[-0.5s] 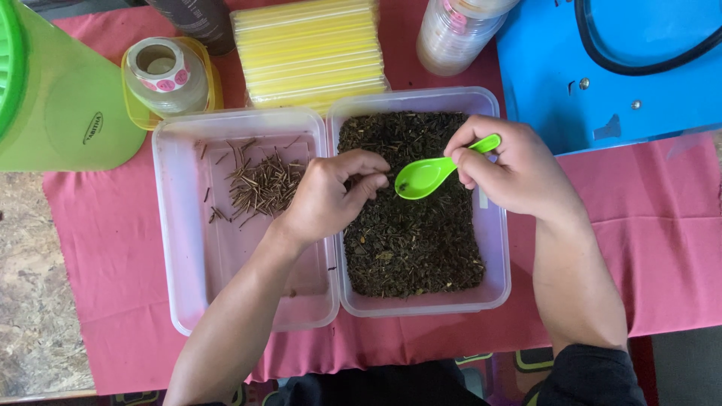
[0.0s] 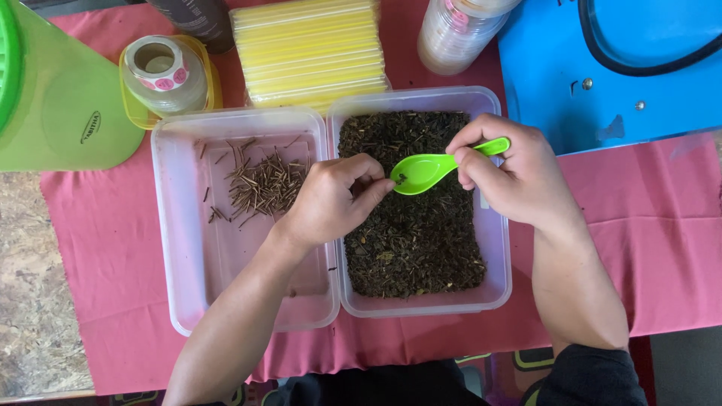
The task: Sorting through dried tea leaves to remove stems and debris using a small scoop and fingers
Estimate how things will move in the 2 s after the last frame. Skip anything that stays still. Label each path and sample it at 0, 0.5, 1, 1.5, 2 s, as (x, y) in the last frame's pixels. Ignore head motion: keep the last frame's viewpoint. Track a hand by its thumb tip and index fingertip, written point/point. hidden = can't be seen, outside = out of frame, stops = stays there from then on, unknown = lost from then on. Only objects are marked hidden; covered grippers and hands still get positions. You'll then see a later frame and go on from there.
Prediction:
small green plastic scoop: (434, 168) (431, 173) (440, 177) (416, 212) (377, 227)
left hand: (388, 181)/(382, 181) (391, 183)/(381, 190) (377, 175)/(381, 181) (270, 196)/(278, 187) (336, 175)/(336, 175)
right hand: (460, 154)/(449, 157) (450, 159)/(438, 163) (460, 163)/(455, 172) (429, 206)/(430, 212) (394, 231)/(388, 236)

